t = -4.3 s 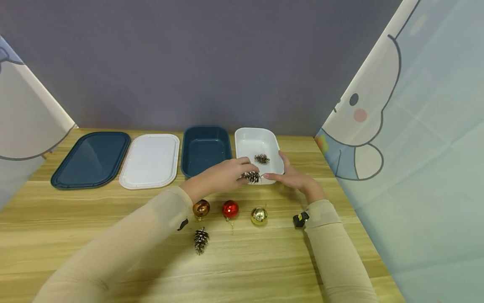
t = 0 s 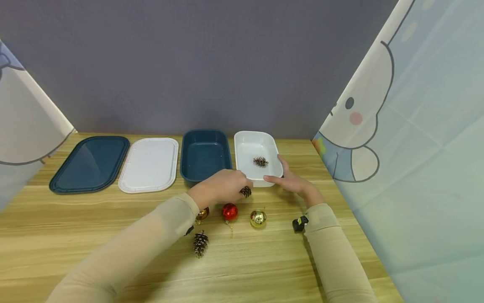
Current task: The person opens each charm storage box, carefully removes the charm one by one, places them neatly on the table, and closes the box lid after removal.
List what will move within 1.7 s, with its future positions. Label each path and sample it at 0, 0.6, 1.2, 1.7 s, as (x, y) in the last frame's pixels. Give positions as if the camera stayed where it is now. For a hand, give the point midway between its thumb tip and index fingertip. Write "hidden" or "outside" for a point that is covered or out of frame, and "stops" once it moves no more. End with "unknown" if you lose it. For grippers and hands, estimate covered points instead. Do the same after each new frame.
pine cone charm: (245, 191) (248, 195) (259, 236) hidden
left hand: (245, 197) (251, 202) (261, 240) unknown

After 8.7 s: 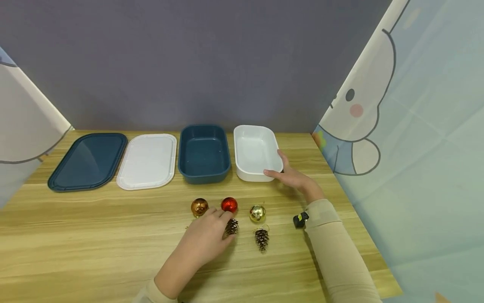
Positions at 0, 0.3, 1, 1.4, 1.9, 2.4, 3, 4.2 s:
pine cone charm: (262, 240) (262, 240) (262, 240) (262, 240) (262, 235) (263, 224) (261, 227) hidden
gold ball ornament: (257, 214) (257, 214) (256, 214) (255, 206) (255, 202) (255, 202) (255, 202) hidden
left hand: (232, 231) (231, 233) (229, 234) (225, 228) (205, 226) (196, 241) (179, 217) (107, 184)
right hand: (273, 159) (271, 159) (259, 208) (257, 209) (260, 235) (262, 230) (253, 213) (145, 183)

